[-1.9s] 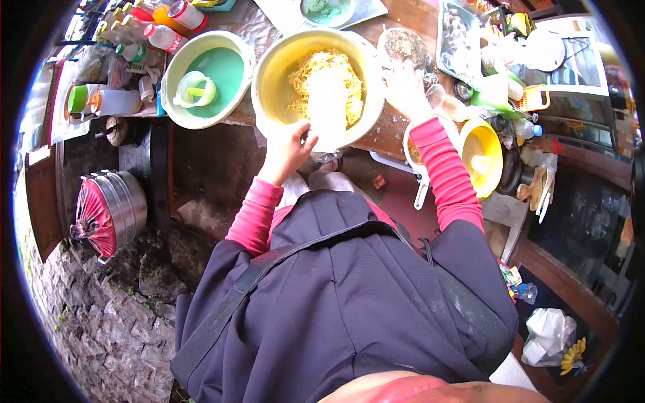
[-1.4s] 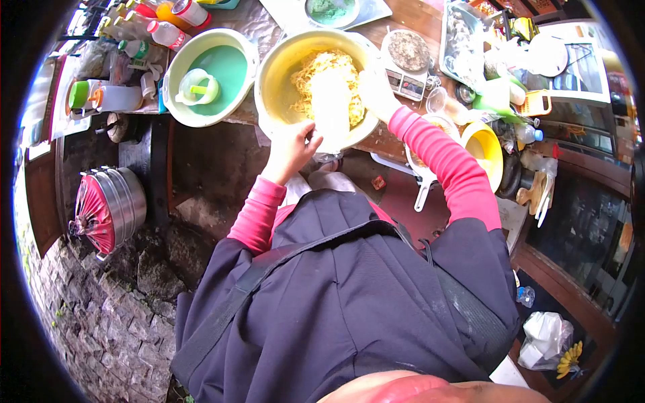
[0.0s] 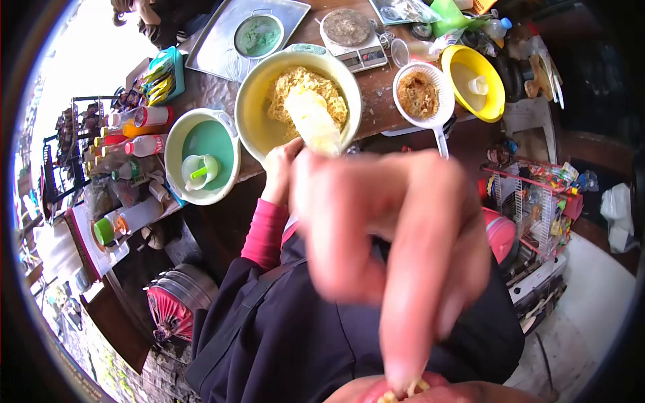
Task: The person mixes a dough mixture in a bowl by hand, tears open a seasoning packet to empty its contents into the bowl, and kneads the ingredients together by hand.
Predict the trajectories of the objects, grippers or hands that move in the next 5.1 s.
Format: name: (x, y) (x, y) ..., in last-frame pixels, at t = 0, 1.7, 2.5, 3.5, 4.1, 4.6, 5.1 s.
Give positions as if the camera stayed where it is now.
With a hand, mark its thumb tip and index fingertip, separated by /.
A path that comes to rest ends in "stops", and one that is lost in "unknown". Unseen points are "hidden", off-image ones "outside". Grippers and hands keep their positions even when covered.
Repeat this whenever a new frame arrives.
red seasoning packet: hidden hidden hidden hidden (494, 179) (379, 165) (327, 67)
clear plastic mixing glove: (313, 121) (274, 112) (298, 129) hidden (297, 137) (297, 137) (296, 129)
left hand: (307, 148)/(303, 152) (249, 152)/(246, 151) (325, 168)/(314, 167) (490, 193)/(481, 192) (489, 175)/(485, 164) (364, 166)/(358, 147) (284, 151)/(281, 142)
right hand: (468, 325)/(416, 357) (588, 303)/(577, 305) (590, 249)/(584, 240) (565, 196)/(563, 200) (502, 178)/(501, 173) (380, 153)/(361, 165) (332, 63)/(328, 60)

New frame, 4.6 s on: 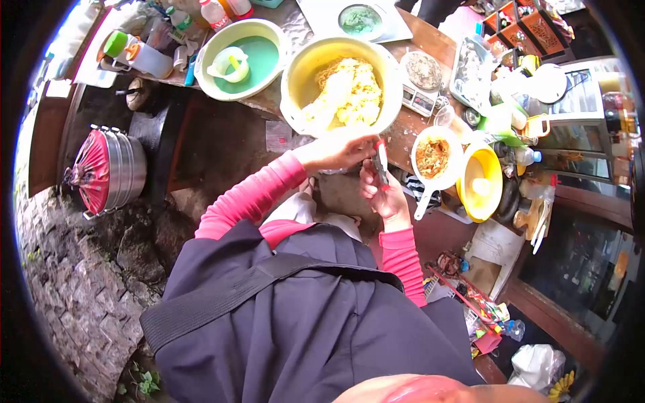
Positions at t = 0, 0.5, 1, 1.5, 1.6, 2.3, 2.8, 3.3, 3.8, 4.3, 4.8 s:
red seasoning packet: (381, 163) (395, 77) (378, 57) (384, 78) (399, 84) (390, 92) (390, 59) (400, 77) (396, 99) (385, 80) (428, 137)
clear plastic mixing glove: (322, 109) (329, 101) (325, 95) (305, 117) (306, 111) (312, 104) (316, 107) (320, 109) (321, 107) (320, 108) (326, 111)
left hand: (374, 151)/(380, 135) (309, 106)/(313, 98) (307, 96)/(306, 91) (303, 91)/(302, 89) (304, 86)/(303, 84) (311, 85)/(309, 83) (315, 97)/(311, 90) (320, 101)/(315, 93) (317, 105)/(311, 100) (315, 105)/(312, 102) (329, 110)/(325, 106)
right hand: (386, 159)/(365, 156) (402, 76)/(399, 73) (376, 58)/(381, 59) (381, 76)/(388, 73) (385, 82)/(392, 79) (389, 89)/(394, 90) (390, 56)/(395, 59) (399, 80)/(402, 84) (393, 98)/(397, 98) (382, 78)/(387, 77) (429, 144)/(425, 141)

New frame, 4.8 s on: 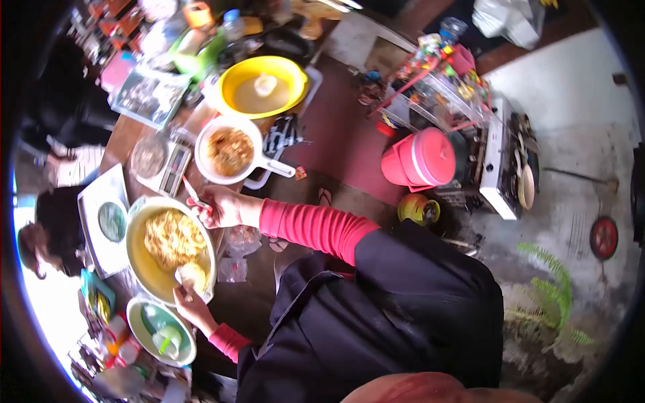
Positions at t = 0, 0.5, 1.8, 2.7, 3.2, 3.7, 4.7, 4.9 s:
red seasoning packet: (192, 194) (433, 85) hidden hidden hidden hidden hidden hidden
clear plastic bag with red lettering: (472, 99) (472, 99) (472, 99) (492, 86) (482, 82) stops
left hand: (186, 282)/(184, 283) (187, 270)/(181, 273) (400, 75)/(396, 69) (425, 78)/(424, 73) (419, 81)/(415, 75) (351, 92)/(345, 84) (193, 73)/(194, 74) (194, 63)/(193, 67)
right hand: (200, 191)/(196, 199) (434, 85)/(431, 81) (459, 64)/(458, 66) (503, 94)/(504, 98) (476, 84)/(482, 88) (431, 38)/(432, 43) (209, 51)/(206, 50) (214, 44)/(216, 43)

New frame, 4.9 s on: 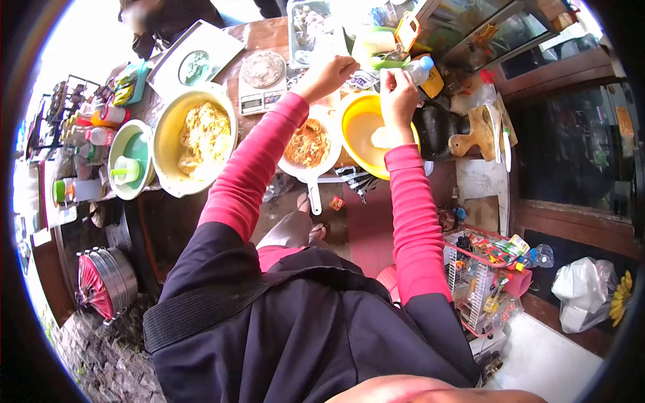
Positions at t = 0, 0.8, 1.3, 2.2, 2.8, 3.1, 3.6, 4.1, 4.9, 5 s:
white seasoning bag with purple print: (364, 80) (189, 197) (140, 191) (146, 187) stops
small metal spoon: hidden (215, 166) (170, 168) (177, 167) (207, 113) (201, 111) (217, 106) (235, 101) (226, 111) (230, 102)
left hand: (357, 66)/(355, 66) (177, 182)/(176, 183) (134, 176)/(134, 178) (142, 171)/(141, 174) (143, 167)/(142, 170) stops
right hand: (386, 72)/(389, 72) (224, 150)/(224, 158) (170, 150)/(172, 153) (178, 150)/(180, 154) (206, 107)/(208, 108) (202, 109)/(205, 109) (226, 125)/(228, 130) (220, 110)/(224, 112) (215, 112)/(218, 114) (215, 110)/(218, 113)

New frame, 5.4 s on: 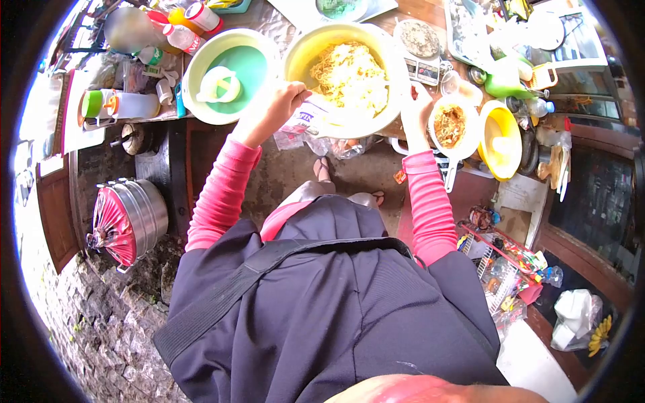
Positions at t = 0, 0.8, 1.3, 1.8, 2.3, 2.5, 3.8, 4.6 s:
white seasoning bag with purple print: (308, 115) (312, 113) (348, 99) (509, 87) (489, 89) (492, 90) (484, 88) (484, 88)
clear plastic mixing glove: hidden hidden hidden hidden (350, 107) (350, 107) (333, 114) (343, 104)
left hand: (308, 94)/(302, 92) (309, 91)/(304, 89) (364, 82)/(357, 84) (525, 80)/(521, 77) (496, 80)/(494, 75) (499, 90)/(497, 75) (326, 120)/(316, 112) (326, 104)/(314, 102)
right hand: (408, 81)/(407, 80) (362, 101)/(361, 94) (385, 113)/(395, 85) (529, 94)/(527, 89) (504, 91)/(508, 85) (506, 92)/(511, 87) (336, 115)/(340, 110) (336, 110)/(333, 101)

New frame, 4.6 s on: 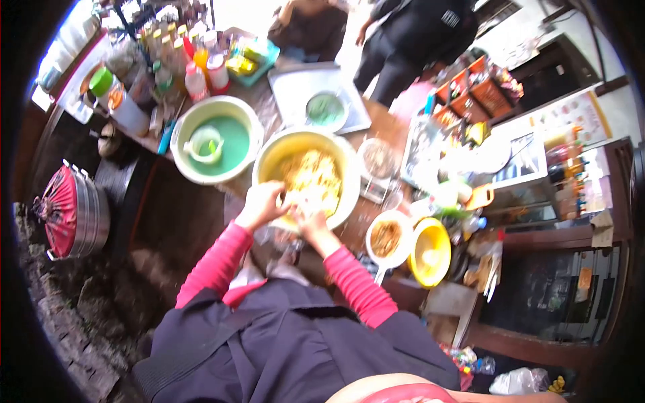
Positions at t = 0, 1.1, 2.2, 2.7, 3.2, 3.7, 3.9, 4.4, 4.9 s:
yellow dough mixture: (312, 178) (312, 178) (312, 178) (298, 183) (299, 184) (304, 183) (306, 182) (298, 183) (297, 179)
left hand: (289, 201)/(280, 196) (310, 221)/(308, 217) (296, 221)/(290, 215) (264, 202)/(259, 203) (263, 203)/(259, 201) stops
right hand: (294, 207)/(294, 199) (293, 189)/(284, 182) (324, 178)/(320, 171) (299, 174)/(295, 162) (299, 162)/(294, 161) (297, 188)/(292, 191) (301, 181)/(296, 181) (302, 165)/(296, 153) (317, 154)/(312, 142)

